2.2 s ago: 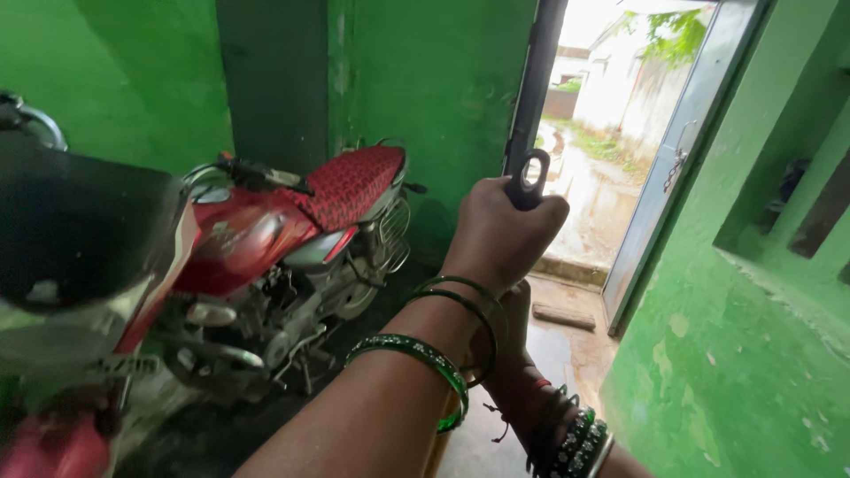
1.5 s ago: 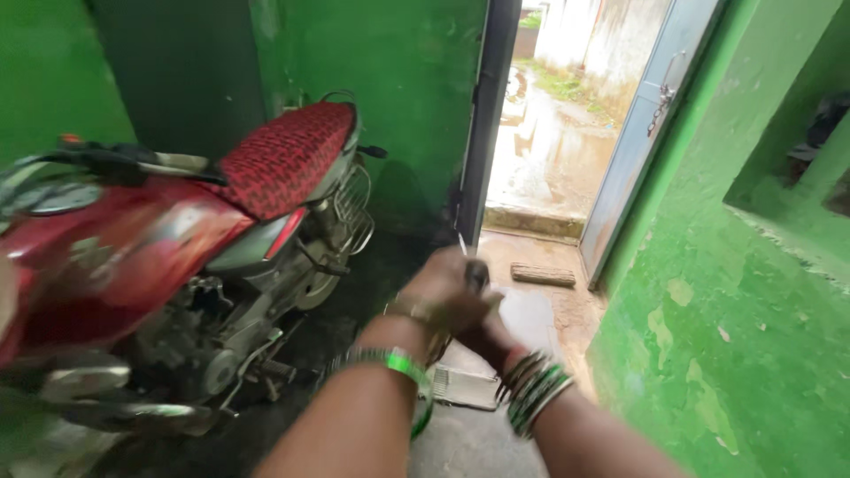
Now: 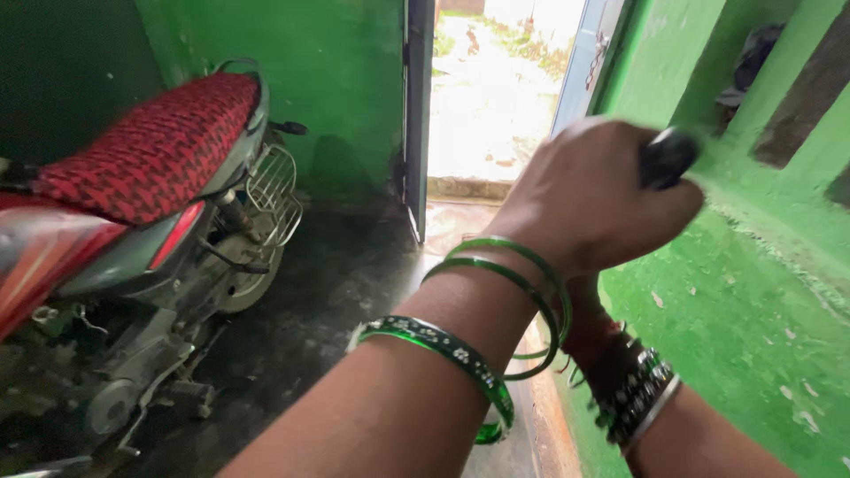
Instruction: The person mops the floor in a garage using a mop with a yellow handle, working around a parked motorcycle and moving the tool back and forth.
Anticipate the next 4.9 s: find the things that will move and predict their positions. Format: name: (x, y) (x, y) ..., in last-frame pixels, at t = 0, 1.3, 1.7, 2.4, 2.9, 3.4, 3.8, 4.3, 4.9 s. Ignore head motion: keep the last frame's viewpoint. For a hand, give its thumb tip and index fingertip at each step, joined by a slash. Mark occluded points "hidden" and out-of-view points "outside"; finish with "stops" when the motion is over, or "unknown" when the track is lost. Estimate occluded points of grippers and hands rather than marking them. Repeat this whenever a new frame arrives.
yellow-handled flat mop: (584, 279) outside (589, 449) (538, 213) (486, 229) (530, 147) (523, 153) (521, 179) (509, 157)
left hand: (678, 195)/(646, 198) outside (778, 433)/(722, 411) (626, 137)/(588, 150) (528, 193)/(509, 202) (588, 72)/(575, 87) (581, 79)/(565, 93) (556, 130)/(544, 140) (582, 66)/(562, 82)
right hand: (528, 233)/(537, 225) (549, 432)/(540, 387) (552, 445)/(559, 407) (534, 163)/(508, 164) (507, 201)/(490, 202) (552, 109)/(536, 101) (518, 133)/(525, 126) (546, 168)/(528, 166) (552, 123)/(549, 117)

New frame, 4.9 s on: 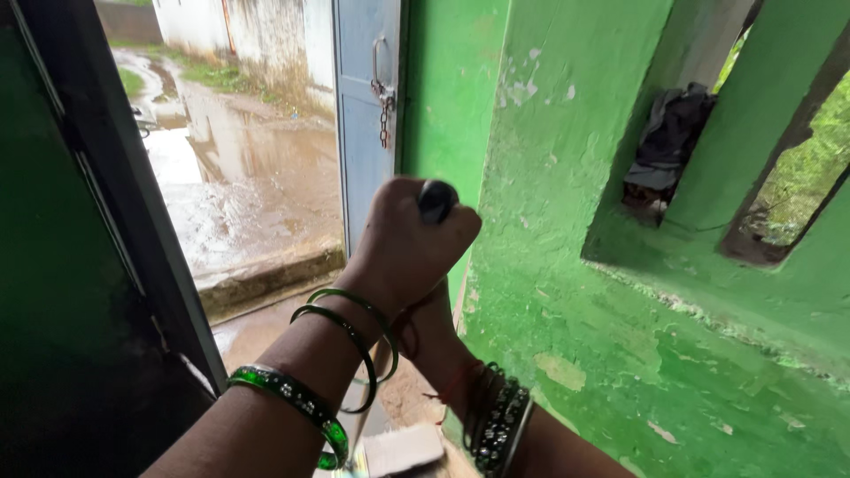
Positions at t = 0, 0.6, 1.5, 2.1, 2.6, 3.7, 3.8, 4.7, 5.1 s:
yellow-handled flat mop: (385, 352) (349, 315) (384, 388) outside outside hidden hidden hidden hidden
left hand: (469, 206)/(439, 231) (409, 190)/(387, 213) (430, 324)/(416, 335) (563, 461)/outside outside unknown
right hand: (405, 251)/(395, 242) (375, 235)/(350, 233) (377, 333)/(348, 330) (429, 403)/(384, 405) outside unknown

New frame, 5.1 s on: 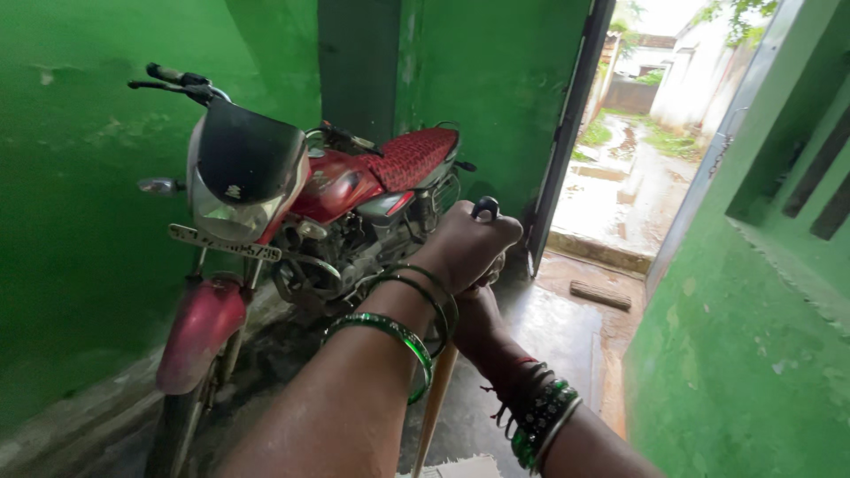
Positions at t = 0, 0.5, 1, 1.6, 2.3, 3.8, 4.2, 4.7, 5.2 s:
yellow-handled flat mop: (448, 358) (416, 341) (430, 384) (465, 367) (491, 330) (519, 321) (534, 307) (518, 382) (569, 468)
left hand: (516, 230)/(502, 249) (460, 235)/(450, 258) (467, 315)/(452, 328) (530, 271)/(512, 279) (560, 210)/(539, 238) (568, 261)/(557, 267) (580, 256)/(567, 255) (581, 336)/(565, 322) outside/(784, 340)
right hand: (442, 297)/(433, 285) (411, 300)/(407, 301) (427, 300)/(419, 299) (481, 303)/(461, 303) (485, 269)/(469, 270) (515, 291)/(526, 278) (554, 266)/(534, 259) (559, 331)/(540, 314) (598, 351)/(602, 371)

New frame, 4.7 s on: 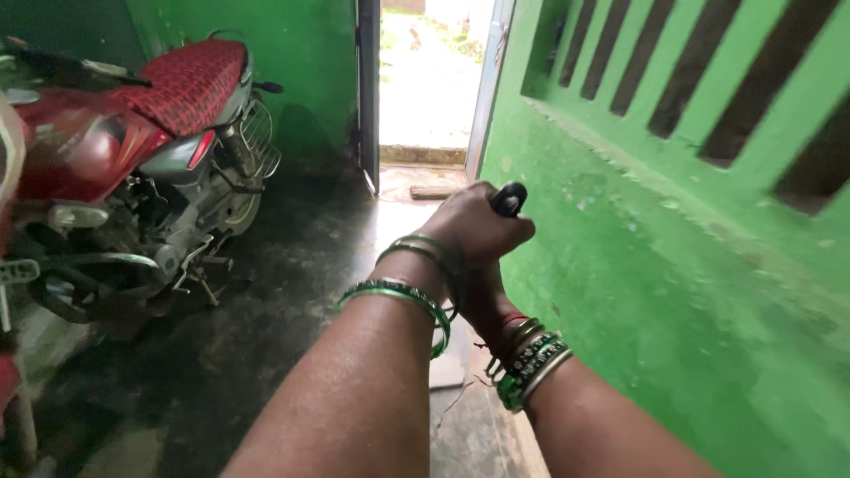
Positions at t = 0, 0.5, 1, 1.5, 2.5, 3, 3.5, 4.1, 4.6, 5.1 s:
yellow-handled flat mop: (462, 292) (579, 346) (488, 229) (445, 219) (428, 178) (451, 143) (424, 62) (401, 150) (405, 127) (395, 48)
left hand: (526, 227)/(498, 219) (836, 135)/(770, 164) (577, 159)/(546, 160) (517, 137)/(492, 138) (470, 76)/(455, 79) (504, 16)/(482, 31) outside (428, 120)/(423, 121) (432, 76)/(422, 86) outside/(411, 8)
right hand: (479, 232)/(453, 223) (554, 234)/(559, 252) (491, 140)/(500, 145) (440, 179)/(437, 165) (409, 161)/(419, 155) (433, 95)/(429, 99) (414, 9)/(415, 15) (420, 133)/(404, 134) (397, 135)/(400, 130) (376, 78)/(380, 72)

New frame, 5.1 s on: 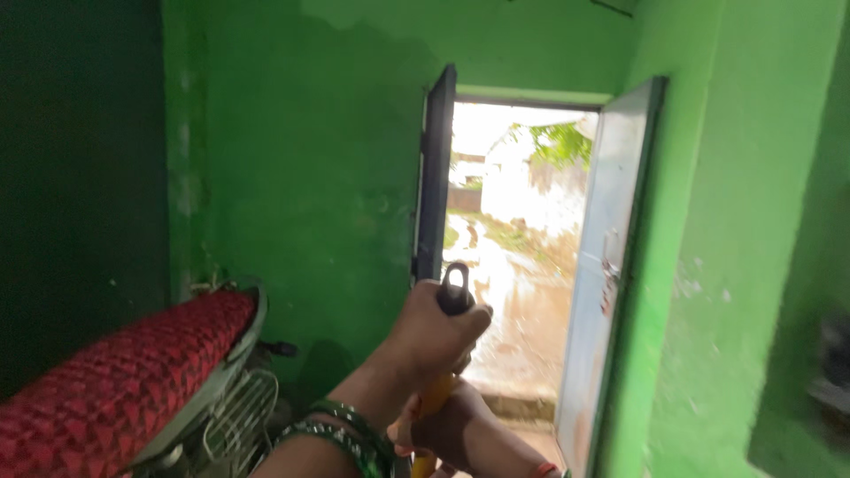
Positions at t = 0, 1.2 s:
yellow-handled flat mop: (436, 392) (378, 377)
left hand: (489, 313)/(474, 332) (403, 308)/(399, 319)
right hand: (394, 431)/(405, 412) (375, 358)/(375, 351)

